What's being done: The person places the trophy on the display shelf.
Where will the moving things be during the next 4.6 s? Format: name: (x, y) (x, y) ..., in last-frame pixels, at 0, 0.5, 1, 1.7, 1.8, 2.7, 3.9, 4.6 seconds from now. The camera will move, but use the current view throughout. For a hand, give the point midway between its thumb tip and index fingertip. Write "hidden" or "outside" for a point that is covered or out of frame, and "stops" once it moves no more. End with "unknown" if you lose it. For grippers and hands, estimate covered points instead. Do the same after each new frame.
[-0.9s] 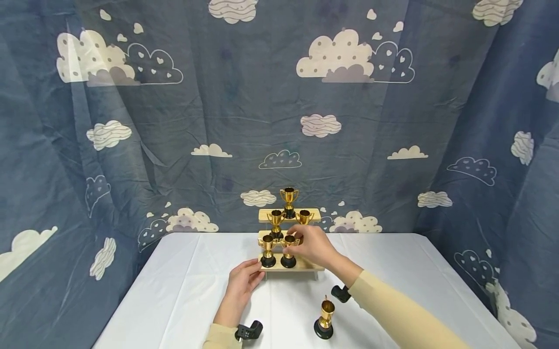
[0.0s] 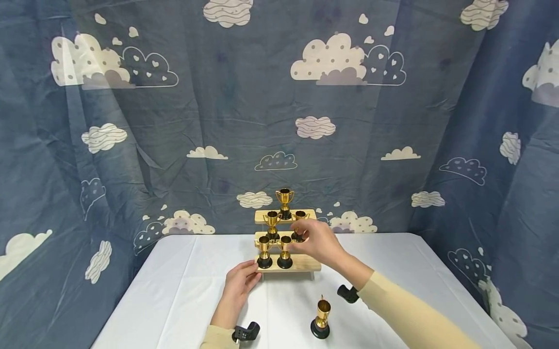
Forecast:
right hand: (296, 237) (306, 233) (312, 245) (319, 291) (321, 299) (329, 310) stops

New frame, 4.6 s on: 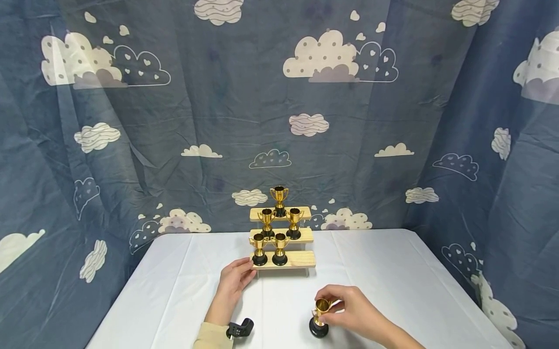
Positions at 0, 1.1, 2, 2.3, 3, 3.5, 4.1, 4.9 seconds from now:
small gold trophy with black base: (320, 318) (317, 305) (317, 291) (316, 283) (314, 268) (313, 259) (310, 252) (303, 249)
right hand: (324, 307) (321, 294) (320, 279) (319, 271) (319, 256) (317, 248) (314, 241) (308, 236)

